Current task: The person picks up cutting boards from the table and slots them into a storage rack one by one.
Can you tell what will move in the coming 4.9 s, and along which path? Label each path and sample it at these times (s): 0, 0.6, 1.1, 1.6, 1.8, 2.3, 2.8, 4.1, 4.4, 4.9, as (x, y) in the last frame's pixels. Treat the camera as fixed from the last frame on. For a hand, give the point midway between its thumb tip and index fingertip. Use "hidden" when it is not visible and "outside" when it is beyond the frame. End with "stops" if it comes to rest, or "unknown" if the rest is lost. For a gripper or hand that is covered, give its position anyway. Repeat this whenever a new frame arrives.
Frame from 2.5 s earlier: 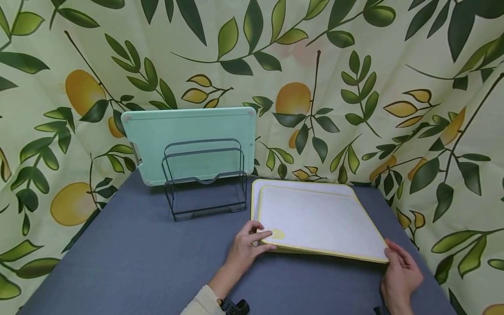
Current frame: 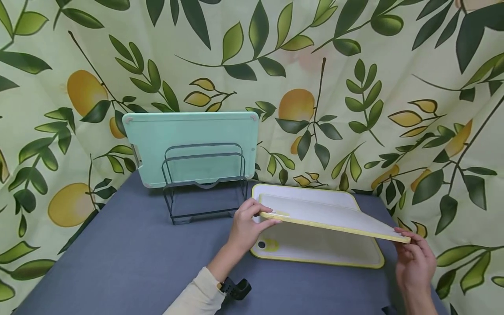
white cutting board with yellow rim: (324, 215) (327, 209) (328, 207) (327, 203) (327, 202) (327, 202) (326, 201) (323, 197) (323, 198) (323, 188)
left hand: (279, 221) (280, 203) (278, 188) (278, 181) (279, 178) (272, 180) (268, 187) (263, 188) (262, 189) (259, 181)
right hand: (411, 239) (410, 219) (414, 207) (405, 203) (403, 206) (403, 206) (401, 203) (384, 207) (387, 204) (391, 196)

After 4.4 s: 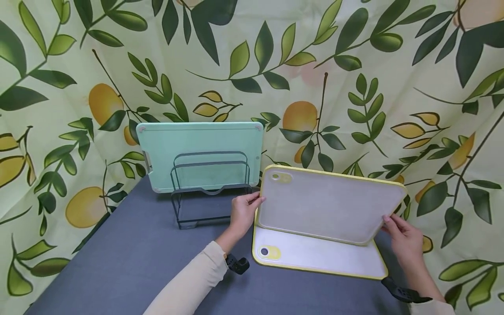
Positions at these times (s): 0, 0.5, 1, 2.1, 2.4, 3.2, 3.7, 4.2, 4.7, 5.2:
white cutting board with yellow rim: (325, 206) (325, 197) (319, 187) (288, 161) (277, 154) (247, 130) (231, 118) (216, 105) (208, 105) (203, 109)
left hand: (266, 196) (262, 188) (254, 180) (219, 158) (208, 152) (176, 130) (159, 118) (139, 106) (133, 107) (127, 111)
right hand: (390, 214) (394, 206) (387, 197) (358, 167) (348, 159) (317, 134) (304, 122) (289, 111) (282, 109) (274, 111)

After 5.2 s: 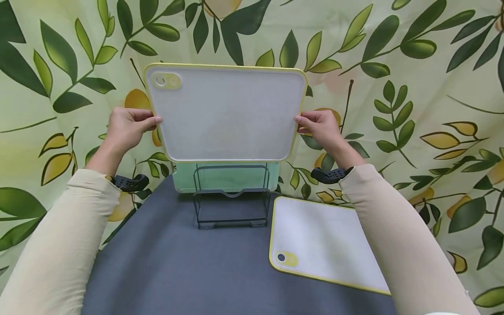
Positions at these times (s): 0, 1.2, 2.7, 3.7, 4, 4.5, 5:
white cutting board with yellow rim: (228, 114) (227, 123) (226, 136) (226, 143) (226, 143) (227, 146) (225, 149)
left hand: (159, 115) (160, 124) (165, 138) (166, 144) (165, 144) (166, 146) (168, 150)
right hand: (297, 116) (294, 125) (291, 136) (290, 142) (289, 143) (289, 146) (289, 149)

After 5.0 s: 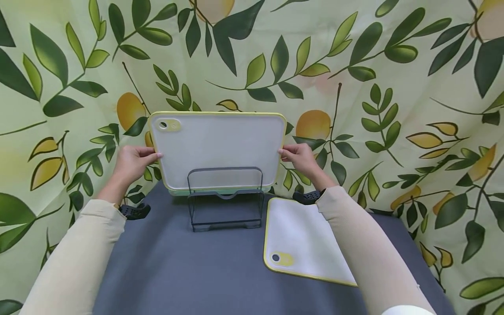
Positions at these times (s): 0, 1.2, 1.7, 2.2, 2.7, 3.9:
white cutting board with yellow rim: (219, 151) (218, 155) (218, 157) (218, 160) (219, 163) (219, 170)
left hand: (161, 153) (160, 155) (160, 159) (161, 161) (163, 165) (167, 171)
right hand: (282, 150) (279, 154) (278, 157) (277, 160) (277, 163) (277, 168)

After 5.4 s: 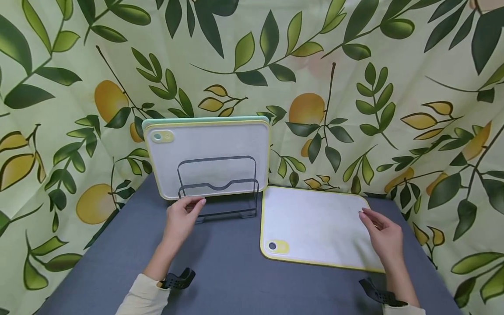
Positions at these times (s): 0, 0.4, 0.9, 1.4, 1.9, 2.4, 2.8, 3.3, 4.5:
left hand: (205, 201) (238, 209) (259, 219) (266, 221) (267, 222) (270, 222) (268, 228) (267, 241) (273, 245)
right hand: (367, 213) (378, 224) (388, 234) (391, 237) (395, 244) (396, 245) (399, 253) (405, 266) (408, 261)

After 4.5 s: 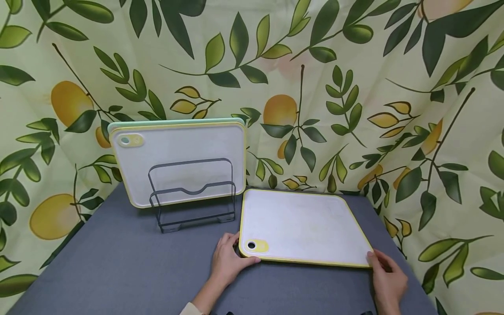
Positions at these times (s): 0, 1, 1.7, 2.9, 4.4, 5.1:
white cutting board with yellow rim: (300, 226) (302, 227) (303, 225) (304, 223) (305, 219) (306, 215)
left hand: (252, 248) (253, 248) (252, 245) (252, 240) (255, 238) (256, 229)
right hand: (380, 253) (386, 259) (389, 256) (384, 253) (383, 247) (385, 238)

